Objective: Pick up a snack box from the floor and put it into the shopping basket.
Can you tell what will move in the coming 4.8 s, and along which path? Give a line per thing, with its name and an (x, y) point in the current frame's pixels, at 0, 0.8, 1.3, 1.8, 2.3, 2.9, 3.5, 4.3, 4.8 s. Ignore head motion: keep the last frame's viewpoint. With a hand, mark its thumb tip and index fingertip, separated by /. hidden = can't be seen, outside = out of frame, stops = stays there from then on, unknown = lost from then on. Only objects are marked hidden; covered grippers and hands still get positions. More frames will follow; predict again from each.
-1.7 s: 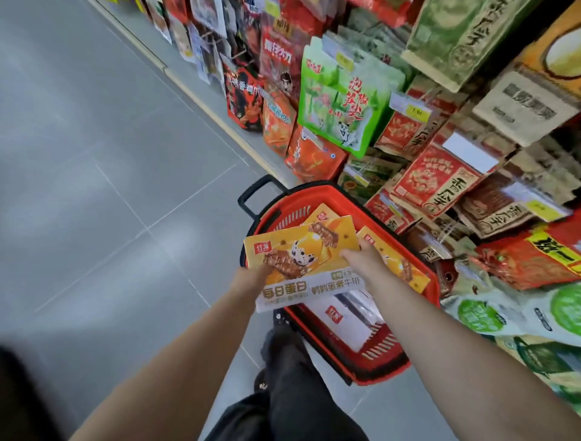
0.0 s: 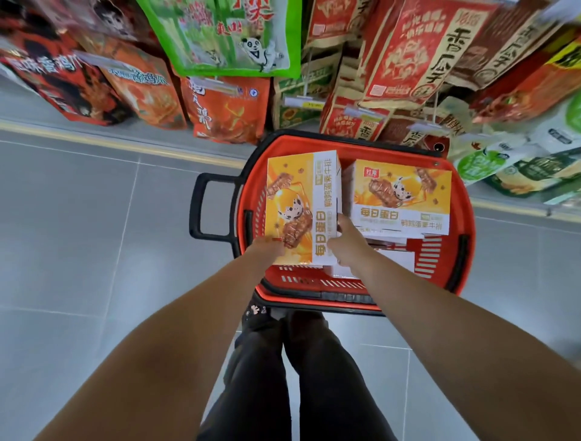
yellow and white snack box: (302, 208) (303, 192) stops
left hand: (284, 254)/(276, 244) outside unknown
right hand: (336, 242)/(333, 214) outside/(568, 302) outside unknown

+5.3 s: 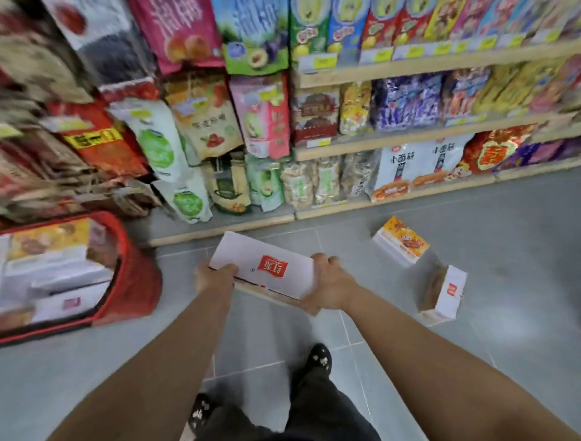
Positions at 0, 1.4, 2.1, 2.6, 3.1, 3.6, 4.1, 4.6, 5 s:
yellow and white snack box: (266, 268) outside (22, 296) (36, 299) stops
left hand: (239, 267)/(228, 259) outside outside outside (43, 220)/(27, 217) (232, 345)/(231, 350) (408, 371)/(414, 377) (527, 433)/(536, 440) outside
right hand: (301, 306)/(311, 263) (5, 301)/(24, 261) (32, 283)/(45, 266) outside (73, 271)/(68, 281) (253, 423)/(254, 425) outside outside outside

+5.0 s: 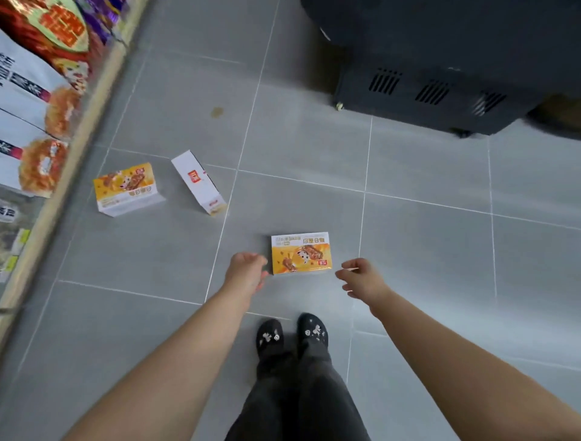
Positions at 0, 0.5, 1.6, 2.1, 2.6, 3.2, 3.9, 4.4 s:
yellow and white snack box: (300, 253) (301, 255) (172, 302) outside outside hidden hidden outside
left hand: (261, 263)/(261, 261) (283, 258)/(277, 261) (93, 373)/(131, 368) outside unknown
right hand: (338, 275)/(342, 271) (317, 258)/(332, 253) (204, 246)/(207, 246) outside unknown

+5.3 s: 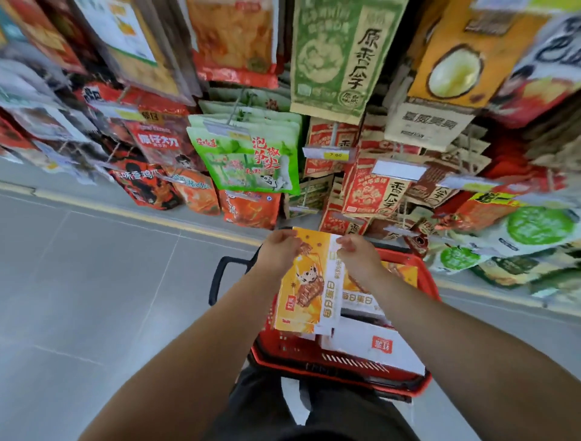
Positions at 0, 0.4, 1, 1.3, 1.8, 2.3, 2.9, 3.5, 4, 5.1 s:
yellow and white snack box: (310, 282) (322, 285) stops
left hand: (295, 244)/(298, 237) (398, 266)/(407, 258) outside outside outside outside outside outside outside outside
right hand: (340, 247)/(337, 239) (430, 318)/(432, 315) outside outside outside outside outside outside outside outside

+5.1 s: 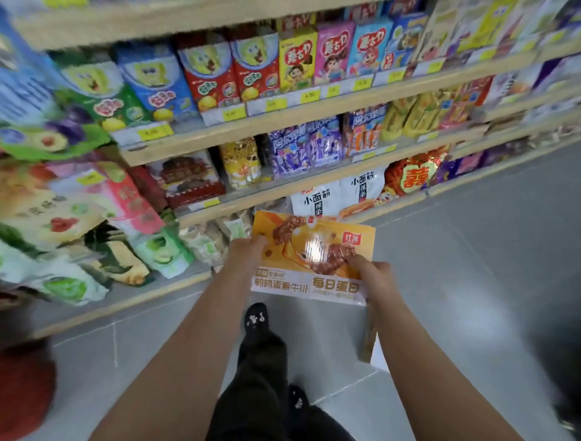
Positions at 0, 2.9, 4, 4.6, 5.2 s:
yellow and white snack box: (311, 257) outside stops
left hand: (266, 240)/(266, 247) outside (13, 400)/(25, 394) (271, 323)/(281, 319) (418, 302)/(421, 300)
right hand: (346, 258)/(353, 268) outside outside (292, 409)/(291, 413) (437, 375)/(444, 380)

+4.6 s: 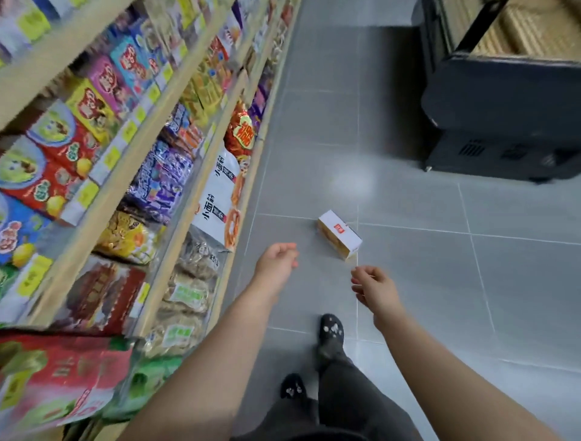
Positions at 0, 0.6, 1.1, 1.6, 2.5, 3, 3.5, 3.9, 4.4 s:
yellow and white snack box: (339, 234) (339, 234) (339, 234) (342, 228) (283, 147) (234, 293) outside outside outside
left hand: (294, 252)/(295, 246) (334, 173)/(334, 172) (326, 221)/(319, 217) (324, 222)/(323, 217) (246, 151)/(240, 148) (206, 364)/(181, 388) outside unknown
right hand: (353, 270)/(355, 273) (378, 194)/(382, 193) (352, 241)/(369, 236) (349, 243)/(362, 235) (308, 116)/(306, 117) (237, 240)/(221, 229) outside outside unknown

